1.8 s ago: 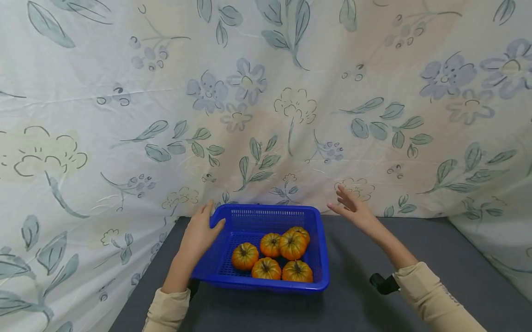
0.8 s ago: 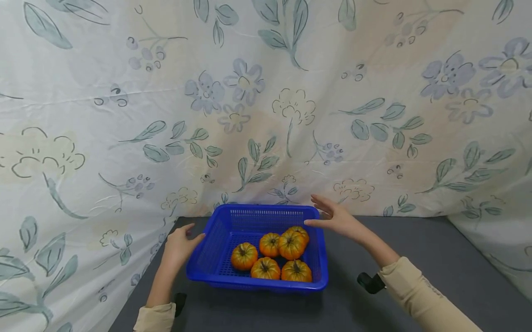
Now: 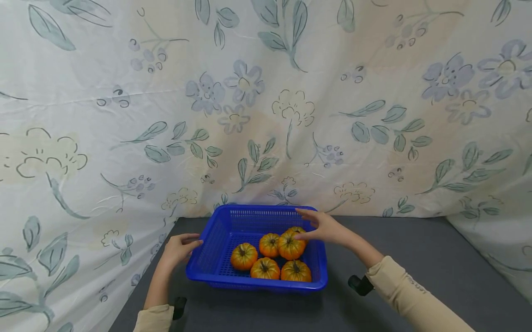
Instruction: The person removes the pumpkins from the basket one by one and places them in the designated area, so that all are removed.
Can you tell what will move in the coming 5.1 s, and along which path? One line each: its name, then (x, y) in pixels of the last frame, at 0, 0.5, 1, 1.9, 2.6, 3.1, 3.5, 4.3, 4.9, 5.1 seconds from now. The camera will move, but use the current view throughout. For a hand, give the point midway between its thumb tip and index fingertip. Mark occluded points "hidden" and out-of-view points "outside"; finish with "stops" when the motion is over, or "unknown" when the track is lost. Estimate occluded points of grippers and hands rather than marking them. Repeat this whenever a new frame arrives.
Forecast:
small orange pumpkin: (291, 246) (291, 246) (291, 246) (289, 242) (289, 241) (289, 241) (289, 240) (295, 229) (309, 215) (317, 212)
right hand: (297, 223) (293, 233) (292, 239) (292, 241) (293, 239) (290, 240) (290, 240) (297, 226) (314, 212) (321, 209)

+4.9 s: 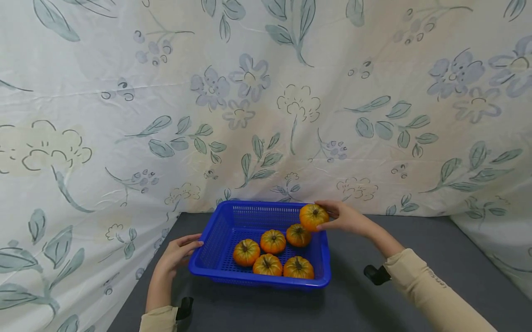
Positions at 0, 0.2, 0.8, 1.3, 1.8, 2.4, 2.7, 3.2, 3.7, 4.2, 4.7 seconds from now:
small orange pumpkin: (313, 218) (321, 214) (337, 214) (341, 225) (342, 234) stops
right hand: (318, 214) (325, 212) (341, 213) (344, 223) (346, 234) (347, 235) (347, 233) (340, 218) (324, 216) (306, 226) (296, 244)

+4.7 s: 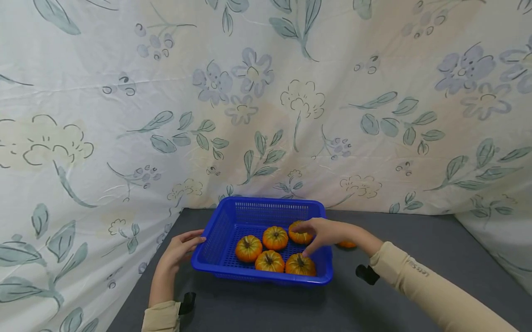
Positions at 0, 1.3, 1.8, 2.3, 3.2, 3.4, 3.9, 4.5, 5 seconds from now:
small orange pumpkin: (300, 267) (300, 267) (298, 266) (297, 265) (294, 254) (296, 246) (313, 227) (350, 222) (367, 229)
right hand: (298, 243) (297, 264) (297, 267) (296, 266) (293, 252) (296, 244) (317, 224) (352, 219) (369, 225)

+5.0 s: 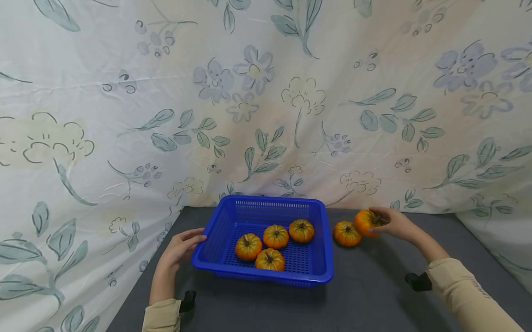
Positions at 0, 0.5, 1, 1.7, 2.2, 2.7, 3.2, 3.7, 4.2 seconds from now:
small orange pumpkin: (368, 223) (375, 231) stops
right hand: (370, 220) (378, 229) (379, 231) (371, 221) (348, 209) (322, 204) (297, 207) (273, 221) (263, 239)

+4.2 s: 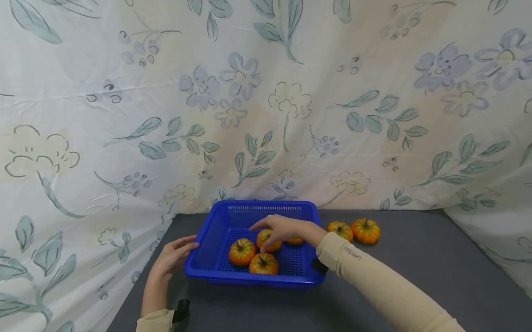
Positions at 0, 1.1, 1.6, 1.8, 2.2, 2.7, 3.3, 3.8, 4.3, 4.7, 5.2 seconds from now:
small orange pumpkin: (263, 266) (263, 266) (265, 264) (264, 263) (267, 264) (268, 264) (268, 264) (268, 263) (265, 261) (263, 257) (265, 241)
right hand: (255, 242) (263, 259) (265, 259) (265, 260) (267, 260) (266, 260) (266, 262) (267, 260) (264, 257) (262, 250) (268, 235)

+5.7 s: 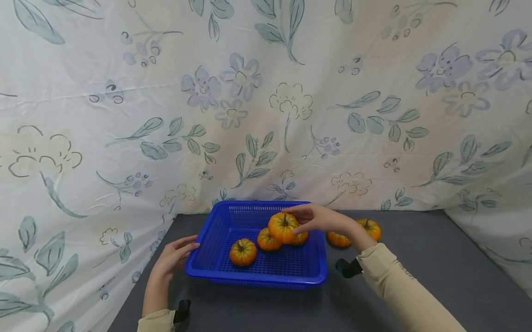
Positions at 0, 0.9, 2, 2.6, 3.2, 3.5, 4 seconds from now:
small orange pumpkin: (283, 227) (342, 202) (391, 214) (392, 227) stops
right hand: (289, 221) (352, 200) (404, 213) (404, 225) (398, 211) (378, 198) (344, 183)

